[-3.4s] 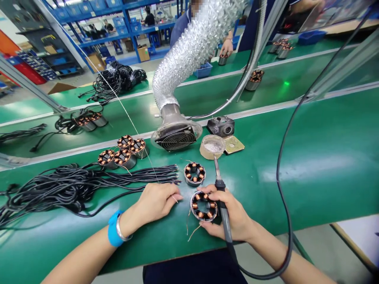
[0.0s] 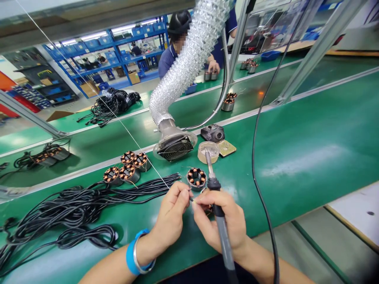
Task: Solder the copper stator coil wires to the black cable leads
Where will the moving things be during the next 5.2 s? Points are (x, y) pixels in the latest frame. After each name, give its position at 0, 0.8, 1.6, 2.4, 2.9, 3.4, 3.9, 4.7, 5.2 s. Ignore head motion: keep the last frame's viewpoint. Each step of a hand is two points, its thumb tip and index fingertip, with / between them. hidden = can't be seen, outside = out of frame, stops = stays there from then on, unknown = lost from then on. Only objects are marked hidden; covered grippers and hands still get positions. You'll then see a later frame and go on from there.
soldering iron: (220, 219) (224, 199) (249, 205) (250, 199) (243, 199) (241, 211) (240, 208) (240, 207) (245, 207)
black power cable: (89, 236) (93, 231) (99, 226) (102, 223) (102, 222) stops
thin solder wire: (120, 121) (118, 130) (130, 131) (134, 129) stops
left hand: (188, 189)/(188, 199) (193, 196)/(189, 205) (191, 190)/(189, 198) (187, 185)/(187, 192) stops
right hand: (200, 204)/(202, 202) (200, 190)/(200, 189) (223, 192)/(216, 177) (223, 192)/(220, 187) (218, 192)/(215, 188) (219, 201)/(213, 191) (219, 200)/(212, 192) (219, 199)/(212, 191) (222, 199)/(215, 190)

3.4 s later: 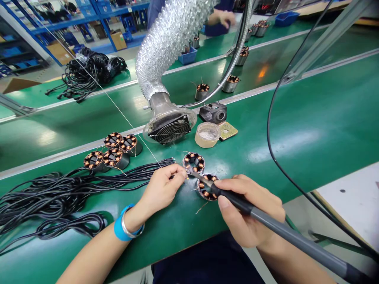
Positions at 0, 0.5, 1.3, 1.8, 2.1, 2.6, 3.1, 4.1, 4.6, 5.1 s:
soldering iron: (256, 213) (254, 208) (253, 207) (259, 208) (260, 208) (229, 195) (247, 199) (272, 202) (268, 199) (265, 205)
copper coil stator: (208, 188) (208, 188) (208, 188) (208, 188) (208, 188) (210, 187) (214, 185) stops
thin solder wire: (114, 103) (115, 103) (116, 102) (116, 103) (117, 103) (115, 103) (107, 110) (104, 112) stops
left hand: (185, 172)/(185, 181) (184, 174)/(184, 182) (184, 174)/(185, 181) (184, 174)/(185, 181) (184, 175)/(185, 181) (185, 175)/(184, 182) (187, 185)/(184, 194) (184, 179)/(182, 191) stops
right hand: (224, 196)/(218, 187) (224, 196)/(217, 186) (224, 195)/(217, 186) (228, 195)/(221, 185) (228, 195)/(221, 185) (204, 204)/(212, 185) (222, 193)/(220, 183) (236, 193)/(227, 176) (235, 193)/(228, 185) (232, 196)/(223, 188)

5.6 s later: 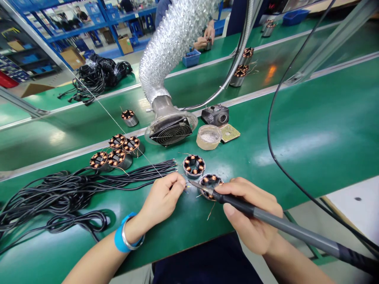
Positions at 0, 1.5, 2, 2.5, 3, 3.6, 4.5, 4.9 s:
soldering iron: (258, 213) (241, 205) (221, 203) (231, 203) (222, 202) (290, 219) (282, 244) (293, 244)
left hand: (183, 180)/(182, 191) (185, 180)/(183, 192) (188, 186)/(185, 195) (192, 183)/(188, 194) (190, 184)/(184, 195) (189, 187)/(188, 198) stops
right hand: (229, 202)/(220, 193) (215, 190)/(207, 181) (202, 191)/(193, 190) (204, 193)/(202, 189) (205, 187)/(197, 185) (247, 209)/(238, 198) (245, 225)/(230, 217) (250, 223)/(240, 213)

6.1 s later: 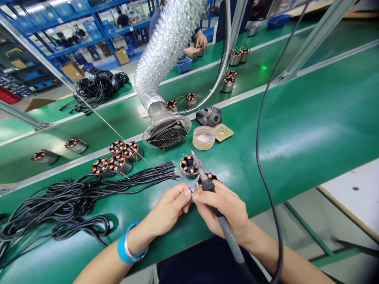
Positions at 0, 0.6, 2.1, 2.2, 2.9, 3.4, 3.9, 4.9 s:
soldering iron: (220, 217) (223, 203) (273, 217) (273, 221) (281, 228) (281, 221) (247, 160) (227, 198)
black power cable: (82, 228) (82, 227) (86, 230) (86, 230) (87, 228) (87, 227) (85, 228) (88, 223)
thin solder wire: (104, 120) (103, 120) (106, 126) (106, 126) (107, 127) (106, 126) (104, 122) (104, 122)
right hand: (200, 199)/(194, 198) (204, 192)/(202, 192) (240, 211)/(232, 203) (240, 213)/(231, 205) (245, 215)/(235, 206) (246, 210)/(238, 200) (226, 152)/(224, 142) (205, 199)/(212, 184)

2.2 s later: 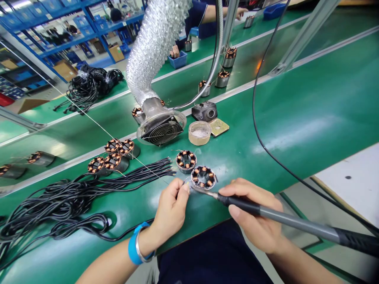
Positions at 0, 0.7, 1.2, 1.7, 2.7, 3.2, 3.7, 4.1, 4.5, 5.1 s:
soldering iron: (264, 211) (271, 216) (272, 210) (241, 154) (222, 191) (224, 197) (210, 184) (212, 188) stops
copper coil stator: (203, 178) (203, 178) (203, 178) (203, 178) (205, 183) (205, 190) (200, 191) stops
left hand: (186, 184)/(183, 198) (186, 185)/(183, 198) (186, 184)/(183, 198) (187, 184)/(184, 195) (184, 185)/(180, 191) (185, 188)/(184, 196) (183, 190)/(177, 195) (177, 188)/(175, 198) (183, 188)/(180, 194) (178, 180)/(180, 192)
right hand: (233, 205)/(224, 197) (237, 206)/(228, 198) (238, 201)/(230, 192) (221, 146)/(219, 136) (200, 193)/(206, 178) (201, 202)/(208, 181) (194, 178)/(189, 181) (197, 179)/(194, 183) (197, 180)/(193, 183) (198, 182)/(195, 179)

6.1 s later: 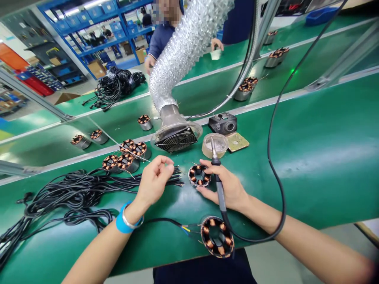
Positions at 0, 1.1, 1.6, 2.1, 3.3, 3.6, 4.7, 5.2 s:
copper coil stator: (200, 176) (203, 174) (203, 174) (204, 173) (208, 182) (208, 183) (204, 187) (204, 188)
thin solder wire: (113, 140) (120, 149) (117, 151) (123, 145) (137, 130) (129, 136) (76, 111) (27, 127)
left hand: (175, 167)/(175, 167) (193, 181)/(191, 182) (187, 185)/(190, 176) (190, 180)/(192, 177) (190, 168)/(185, 180) (197, 174)/(187, 182) (196, 205)/(196, 207) (133, 181)/(132, 186)
right hand: (201, 187)/(206, 174) (203, 183)/(205, 171) (203, 184)/(205, 170) (203, 183)/(205, 171) (207, 192)/(207, 172) stops

